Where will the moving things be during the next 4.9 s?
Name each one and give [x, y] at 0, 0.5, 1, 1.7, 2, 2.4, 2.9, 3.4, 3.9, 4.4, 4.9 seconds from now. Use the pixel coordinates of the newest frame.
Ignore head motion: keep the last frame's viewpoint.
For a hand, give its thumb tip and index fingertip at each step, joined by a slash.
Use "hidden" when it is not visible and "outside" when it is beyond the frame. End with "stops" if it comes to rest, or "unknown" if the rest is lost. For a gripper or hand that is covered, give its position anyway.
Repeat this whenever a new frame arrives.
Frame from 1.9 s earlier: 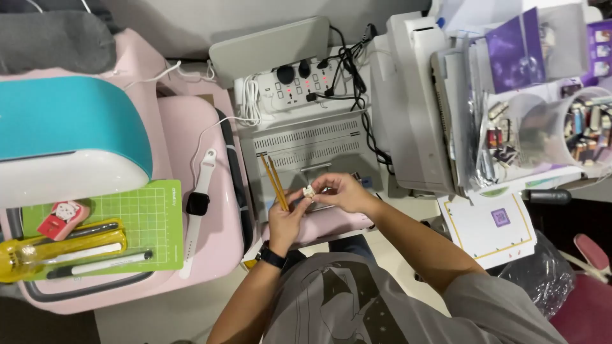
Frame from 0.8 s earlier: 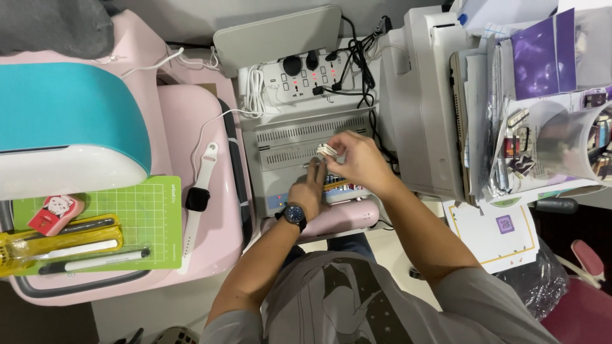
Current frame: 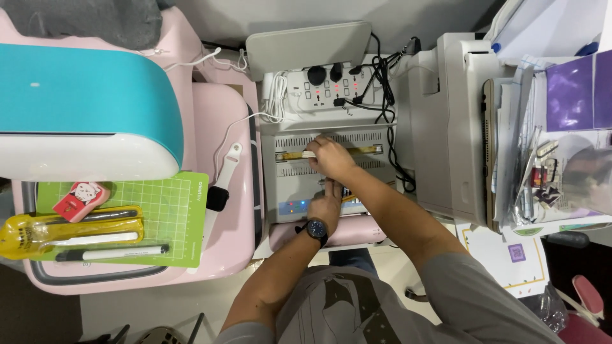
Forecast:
pair of wooden chopsticks: [348, 198] [348, 200] [348, 199] [349, 200] [351, 198] [353, 196] [352, 195] [375, 195] [393, 203] [378, 165] [336, 199]
right hand: [313, 157]/[310, 149] [308, 158]/[305, 151] [307, 155]/[305, 151] [309, 158]/[307, 152] [319, 151]/[318, 147] [322, 152]/[317, 147] [371, 193]/[364, 193] [356, 202]/[355, 202] [377, 201]/[382, 208] [357, 170]/[362, 171] [317, 197]/[321, 199]

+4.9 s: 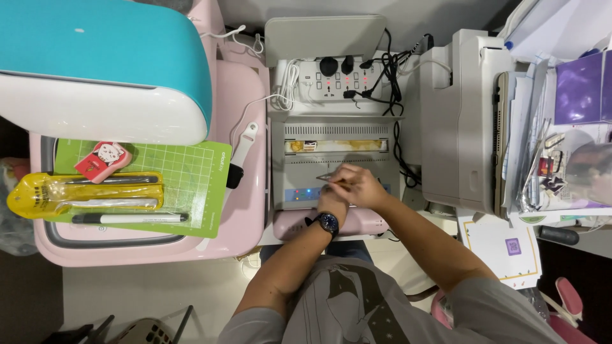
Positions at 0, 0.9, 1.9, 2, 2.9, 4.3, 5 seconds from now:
pair of wooden chopsticks: [346, 186] [339, 155] [331, 154] [332, 153] [336, 153] [391, 186] [350, 181]
miniature book with dark and white cover: [310, 146] [310, 146] [307, 146] [309, 146] [311, 145] [308, 168] [315, 138]
binding machine's sliding clamp with metal handle: [336, 177] [337, 177] [337, 174] [338, 173] [337, 172] [350, 172] [347, 168]
left hand: [342, 189]/[341, 177] [341, 190]/[341, 173] [341, 190]/[342, 170] [340, 192]/[342, 170] [342, 188]/[342, 167] [313, 175]/[309, 171] [315, 138]/[315, 136]
right hand: [327, 183]/[331, 186] [323, 154]/[320, 156] [315, 155]/[321, 157] [316, 154]/[323, 157] [322, 152]/[324, 156] [400, 173]/[387, 176] [355, 189]/[345, 173]

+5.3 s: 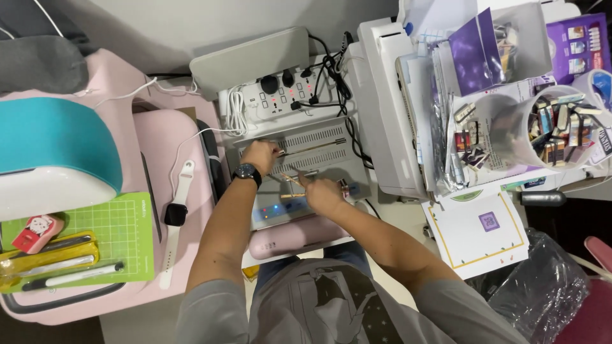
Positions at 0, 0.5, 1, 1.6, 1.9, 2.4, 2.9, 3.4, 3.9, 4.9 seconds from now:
pair of wooden chopsticks: [300, 189] [294, 184] [296, 185] [295, 186] [298, 187] [314, 191] [279, 187] [275, 231] [271, 217] [282, 218]
miniature book with dark cover: hidden hidden hidden hidden hidden hidden hidden [330, 167] [300, 160] [295, 159]
left hand: [277, 153]/[277, 152] [280, 155]/[280, 155] [283, 158]/[286, 156] [279, 157]/[282, 155] [285, 156]/[285, 152] [277, 198]/[272, 196] [259, 171]/[280, 184] [310, 224]/[306, 204] [302, 205]/[302, 181] [306, 205]/[306, 182]
right hand: [308, 193]/[309, 187] [305, 189]/[311, 192] [307, 193]/[314, 195] [307, 194]/[311, 194] [308, 195]/[310, 191] [301, 189]/[304, 199] [294, 199]/[298, 193] [332, 170]/[326, 156] [303, 157]/[298, 152] [302, 157]/[299, 158]

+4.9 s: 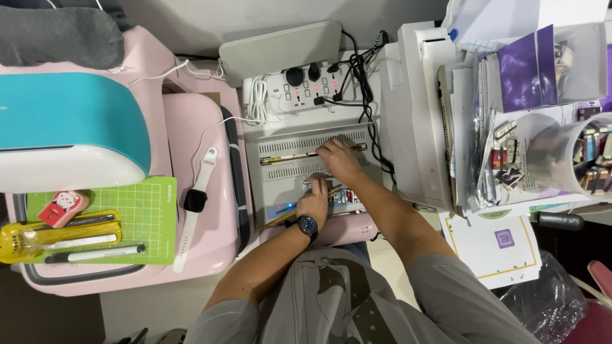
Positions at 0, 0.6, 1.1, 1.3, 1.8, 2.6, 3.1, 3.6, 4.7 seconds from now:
miniature book with white pages: hidden hidden hidden hidden outside [334, 152] stops
right hand: [322, 153]/[319, 154] [335, 168]/[328, 163] outside outside outside [336, 157]/[337, 151] [335, 151]/[331, 149] [335, 152]/[331, 152] outside

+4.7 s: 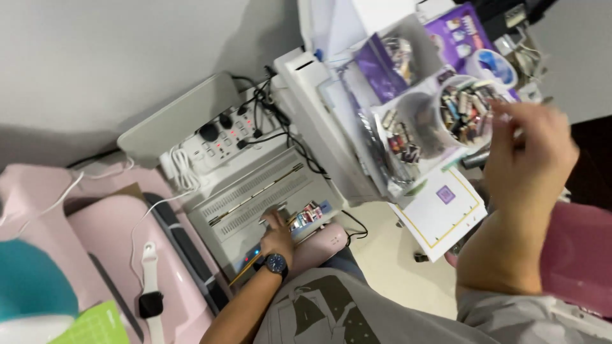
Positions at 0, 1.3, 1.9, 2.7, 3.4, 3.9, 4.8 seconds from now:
miniature book with dark cover: hidden hidden hidden hidden hidden [487, 90] [270, 225]
left hand: [282, 232]/[272, 210] [284, 230]/[275, 211] [286, 234]/[278, 212] [284, 233]/[276, 212] [282, 237]/[274, 208] [298, 243]/[274, 208] [284, 227]/[262, 215]
right hand: [506, 118]/[495, 109] [283, 177]/[280, 175] [288, 176]/[290, 180] [296, 183]/[289, 177] [541, 116]/[533, 102] [491, 85]/[486, 79] [275, 231]/[273, 207]

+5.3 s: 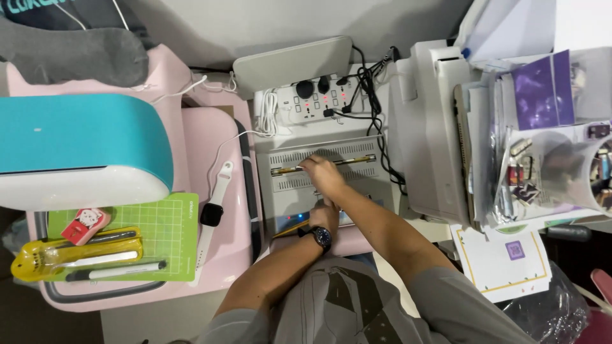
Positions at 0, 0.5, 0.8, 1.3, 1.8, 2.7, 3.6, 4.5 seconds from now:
left hand: [331, 203]/[325, 206] [333, 215]/[327, 211] [334, 210]/[324, 208] [331, 200]/[323, 212] [334, 207]/[323, 203] [333, 209]/[323, 195] [328, 209]/[330, 187] [325, 215]/[328, 184]
right hand: [303, 166]/[301, 165] [299, 170]/[297, 170] [304, 168]/[302, 168] [314, 171]/[309, 171] [314, 166]/[308, 161] [312, 171]/[308, 168] outside outside

